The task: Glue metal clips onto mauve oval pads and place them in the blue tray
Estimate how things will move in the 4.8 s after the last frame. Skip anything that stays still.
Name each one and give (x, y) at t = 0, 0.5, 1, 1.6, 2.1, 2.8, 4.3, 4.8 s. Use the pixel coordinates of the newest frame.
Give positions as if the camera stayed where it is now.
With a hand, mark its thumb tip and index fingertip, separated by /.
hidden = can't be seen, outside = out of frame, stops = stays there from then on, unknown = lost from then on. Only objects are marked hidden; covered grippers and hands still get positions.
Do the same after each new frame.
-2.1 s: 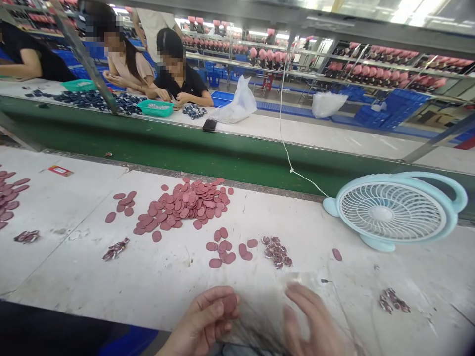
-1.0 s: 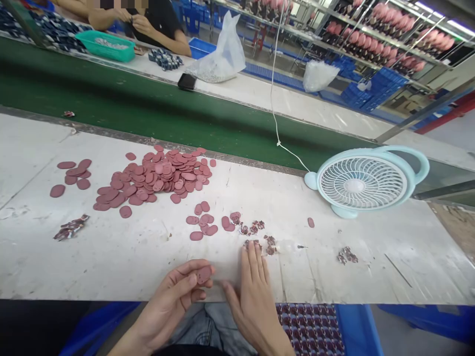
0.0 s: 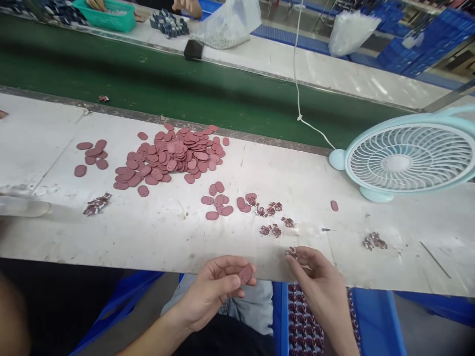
mauve oval pad: (246, 274) (251, 276) (254, 277) (256, 281) (258, 283) (257, 285) outside outside
metal clip with ring: (292, 253) (263, 278) (261, 278) (262, 281) (263, 282) (263, 283) outside outside
left hand: (243, 278)/(247, 264) (252, 284)/(249, 281) (252, 282)/(250, 284) (254, 290)/(254, 288) (256, 291)/(256, 290) (254, 292)/(255, 292) unknown
right hand: (288, 258)/(291, 251) (263, 287)/(259, 275) (260, 290)/(257, 276) (261, 294)/(259, 280) (263, 294)/(263, 281) (265, 293)/(265, 282) outside (371, 355)/outside

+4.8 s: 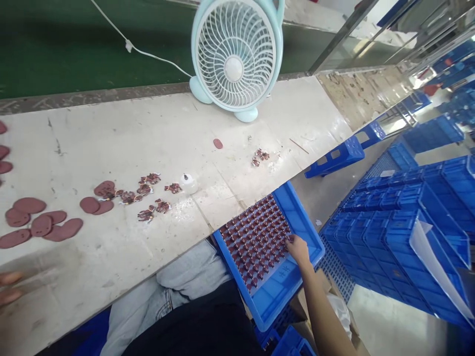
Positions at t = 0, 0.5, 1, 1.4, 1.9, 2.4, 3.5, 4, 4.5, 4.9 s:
clear plastic glue bottle: (189, 184) (189, 184) (188, 185) (188, 187) (188, 188) (120, 250) (46, 301) (151, 226) (191, 197) (208, 185)
mauve oval pad: (15, 238) hidden hidden hidden (42, 286) (95, 285) (82, 295) (92, 290) (90, 292) (78, 296)
metal clip with ring: hidden hidden outside (69, 152) (109, 168) stops
right hand: (290, 232)/(291, 235) outside/(12, 335) outside (33, 152)/(51, 147) (190, 181)/(178, 178) (91, 261)/(104, 244) (26, 293)/(70, 272) unknown

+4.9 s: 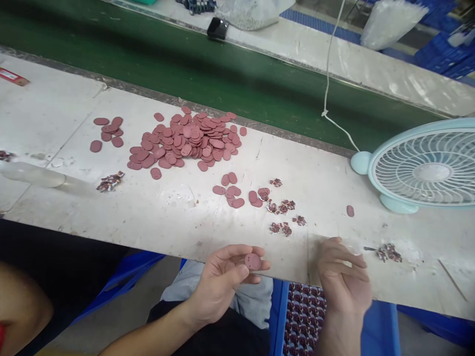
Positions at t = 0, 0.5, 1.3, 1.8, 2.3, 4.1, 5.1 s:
clear plastic glue bottle: (344, 248) (352, 249) (352, 249) (352, 249) (352, 249) (352, 249) (316, 278)
mauve oval pad: (252, 261) (240, 255) (260, 272) (262, 270) (268, 273) hidden hidden
metal clip with ring: (286, 229) (288, 228) (265, 270) (265, 267) (271, 266) hidden hidden
mauve oval pad: (219, 190) (219, 190) (219, 190) (219, 190) (219, 190) (241, 279) hidden
left hand: (249, 268)/(251, 252) (233, 256)/(239, 244) (256, 281)/(256, 270) (255, 278)/(257, 277) (263, 280)/(264, 276) (257, 269)/(248, 265) (283, 280)/(280, 279)
right hand: (361, 256)/(346, 239) (291, 233)/(290, 228) (268, 278)/(267, 276) (271, 275)/(269, 274) (275, 275)/(273, 270) (390, 317)/(367, 311) (333, 282)/(306, 267)

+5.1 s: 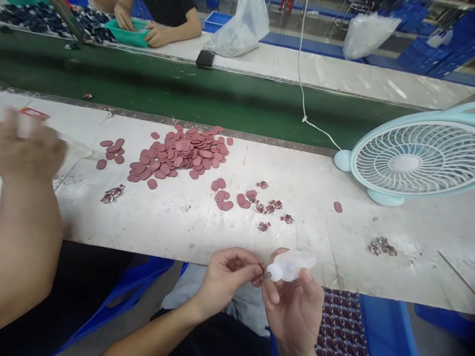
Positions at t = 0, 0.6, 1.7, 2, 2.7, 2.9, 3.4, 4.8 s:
clear plastic glue bottle: (292, 264) (330, 298) hidden hidden (330, 307) (356, 263) (331, 243) (331, 243)
mauve oval pad: hidden (256, 269) (241, 261) (241, 262) (241, 264) (234, 256) (226, 246) (244, 264)
metal clip with ring: (287, 219) (287, 219) (287, 219) (287, 219) (287, 219) (287, 219) (287, 219) (253, 266)
left hand: (262, 268)/(261, 269) (253, 270)/(258, 263) (242, 266)/(249, 258) (241, 267)/(248, 259) (241, 265)/(246, 257) (233, 258)/(237, 252) (223, 249)/(226, 242) (243, 269)/(243, 271)
right hand: (304, 265)/(282, 256) (302, 290)/(308, 269) unknown

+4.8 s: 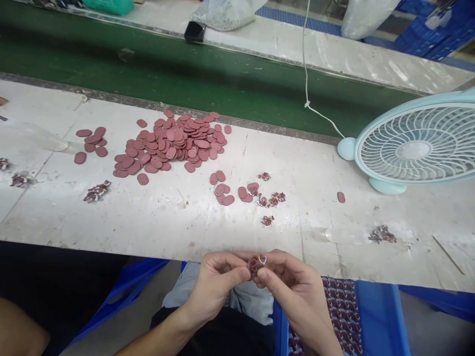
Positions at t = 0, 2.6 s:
mauve oval pad: (228, 200) (242, 270)
left hand: (251, 271)/(250, 273) (249, 270)/(242, 266)
right hand: (259, 274)/(257, 264) (423, 321)/(389, 307)

